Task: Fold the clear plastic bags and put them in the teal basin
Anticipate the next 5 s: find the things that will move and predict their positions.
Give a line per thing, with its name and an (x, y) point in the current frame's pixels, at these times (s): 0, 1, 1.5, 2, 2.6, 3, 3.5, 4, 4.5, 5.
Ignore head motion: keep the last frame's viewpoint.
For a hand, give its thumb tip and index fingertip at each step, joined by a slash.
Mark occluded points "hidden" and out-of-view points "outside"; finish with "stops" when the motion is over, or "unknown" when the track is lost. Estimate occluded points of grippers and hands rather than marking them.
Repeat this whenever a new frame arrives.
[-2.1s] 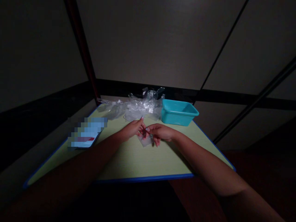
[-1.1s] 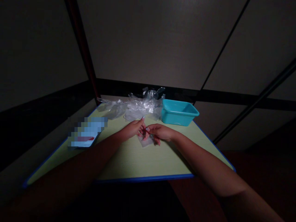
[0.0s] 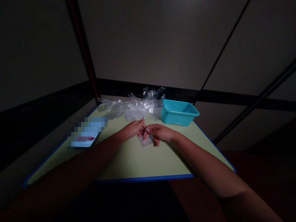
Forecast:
right hand: (145, 130)/(145, 136) (144, 130)/(144, 136) (144, 131)/(145, 136) (144, 132)/(144, 135) (144, 131)/(144, 135) (144, 132)/(141, 137) (145, 134)/(140, 136) stops

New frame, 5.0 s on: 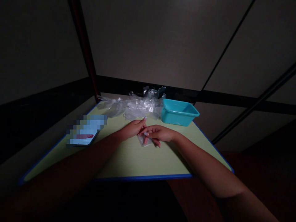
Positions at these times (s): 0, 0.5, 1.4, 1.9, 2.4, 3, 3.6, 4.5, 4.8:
left hand: (149, 117)/(146, 130) (148, 117)/(145, 130) (148, 117)/(146, 130) (149, 118)/(145, 130) (150, 118)/(147, 129) (150, 117)/(148, 129) (149, 117)/(147, 130) (148, 117)/(146, 131) (145, 113)/(144, 124)
right hand: (144, 136)/(139, 136) (144, 136)/(140, 136) (145, 134)/(139, 137) (144, 132)/(140, 136) (146, 128)/(142, 132) (148, 123)/(148, 128) (152, 146)/(145, 155) (149, 126)/(145, 132) (146, 128)/(145, 134)

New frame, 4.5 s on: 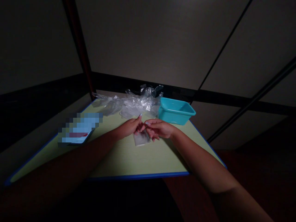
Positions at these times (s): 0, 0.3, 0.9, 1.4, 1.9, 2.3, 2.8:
folded clear plastic bag: (142, 137) (140, 136) (143, 136) (142, 137) (142, 136) (144, 135) (142, 129)
left hand: (145, 115)/(142, 129) (142, 111)/(140, 122) (143, 112)/(142, 127) (142, 112)/(141, 129) (145, 120)/(143, 125) (146, 129)/(147, 124) (143, 125)/(142, 124)
right hand: (146, 125)/(142, 131) (143, 127)/(141, 133) (147, 117)/(148, 122) (144, 131)/(148, 130) (145, 134)/(148, 133) (144, 131)/(149, 129) (144, 126)/(148, 126)

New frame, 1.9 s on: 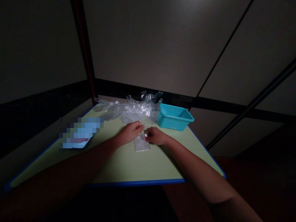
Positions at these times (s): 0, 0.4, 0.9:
folded clear plastic bag: (142, 142) (144, 141) (142, 135)
left hand: (145, 126)/(143, 131) (145, 135)/(146, 130) (143, 131)/(142, 129)
right hand: (145, 139)/(148, 139) (144, 137)/(149, 135) (144, 131)/(148, 131)

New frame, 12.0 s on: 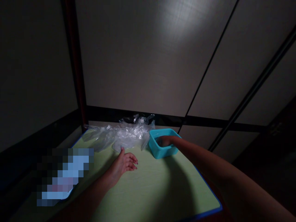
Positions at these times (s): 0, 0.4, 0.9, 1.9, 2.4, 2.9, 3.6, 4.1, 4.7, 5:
teal plastic basin: (164, 144) (164, 144) (165, 144) (174, 139) stops
loose clear plastic bag: hidden hidden hidden hidden (144, 139) (136, 156) (128, 159) (131, 169) (133, 161) (133, 164)
left hand: (124, 144)/(135, 161) (124, 144)/(135, 160) (126, 145)/(133, 158) (127, 152)/(126, 144) (132, 151)/(130, 139) (133, 153)/(131, 156) (131, 151)/(127, 148) (134, 151)/(133, 154) (133, 152)/(128, 154) (134, 153)/(130, 155)

